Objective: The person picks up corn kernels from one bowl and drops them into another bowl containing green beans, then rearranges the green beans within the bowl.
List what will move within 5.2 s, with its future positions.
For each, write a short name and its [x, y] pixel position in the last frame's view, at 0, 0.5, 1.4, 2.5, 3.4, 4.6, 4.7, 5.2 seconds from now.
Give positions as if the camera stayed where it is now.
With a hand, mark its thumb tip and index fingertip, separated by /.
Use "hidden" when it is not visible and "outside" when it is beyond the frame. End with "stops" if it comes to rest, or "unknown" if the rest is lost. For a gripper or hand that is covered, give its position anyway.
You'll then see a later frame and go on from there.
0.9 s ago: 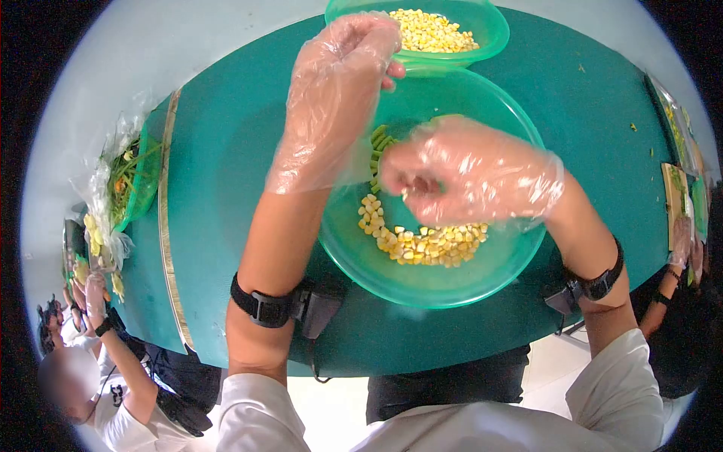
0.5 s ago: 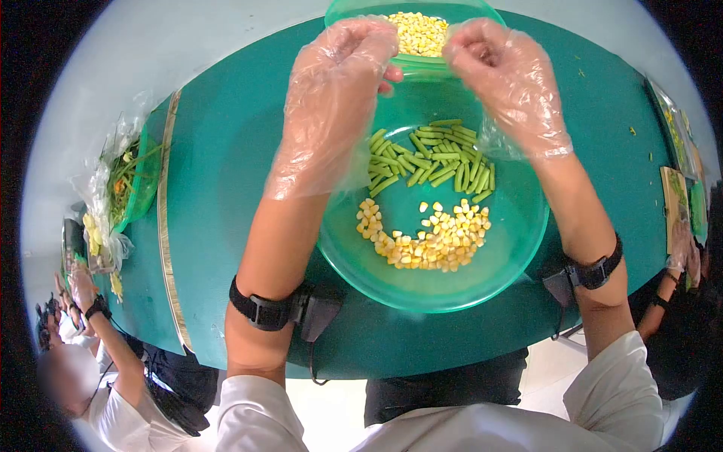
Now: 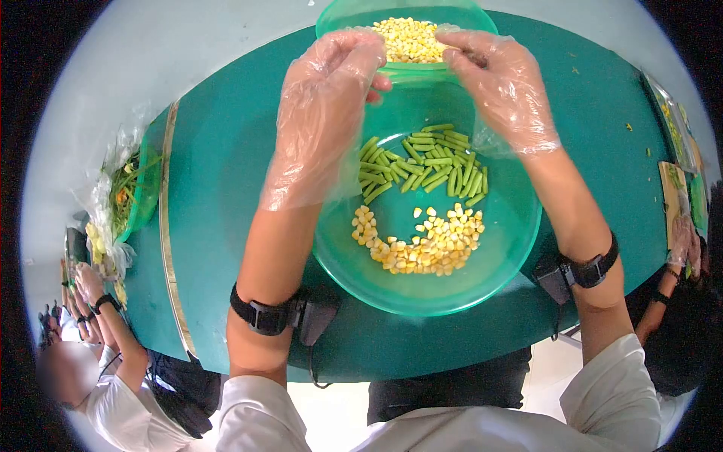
pinch of yellow corn kernels: hidden hidden hidden hidden [458, 218] [464, 239] [461, 241] [456, 234]
left hand: [377, 42]/[382, 49] [375, 46]/[384, 47] [367, 42]/[370, 45] [368, 42]/[379, 58] [370, 36]/[373, 41] [439, 254]/[462, 242] [438, 249]/[456, 239] [438, 232]/[439, 226]
right hand: [449, 50]/[443, 31] [452, 50]/[444, 33] [392, 241]/[371, 223] [398, 219]/[387, 214] [448, 51]/[430, 39] [430, 69]/[419, 72] [430, 68]/[419, 71] [424, 75]/[416, 72]

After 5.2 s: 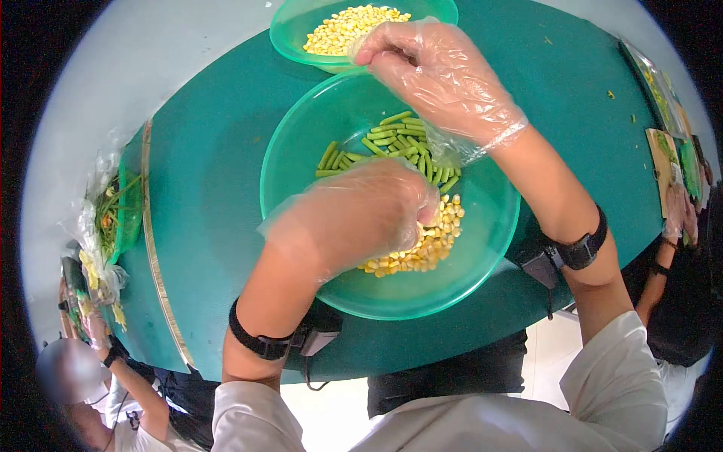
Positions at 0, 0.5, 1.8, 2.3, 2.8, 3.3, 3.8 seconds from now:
left hand: [410, 220]/[410, 214] [408, 216]/[406, 211] [352, 49]/[357, 58] [350, 45]/[358, 55] [423, 221]/[426, 205] [410, 216]/[427, 210] [418, 198]/[426, 191]
right hand: [374, 59]/[367, 58] [372, 61]/[363, 60] [368, 58]/[368, 53] [410, 8]/[401, 9] [379, 28]/[389, 46] [370, 66]/[390, 63] [371, 107]/[397, 103]

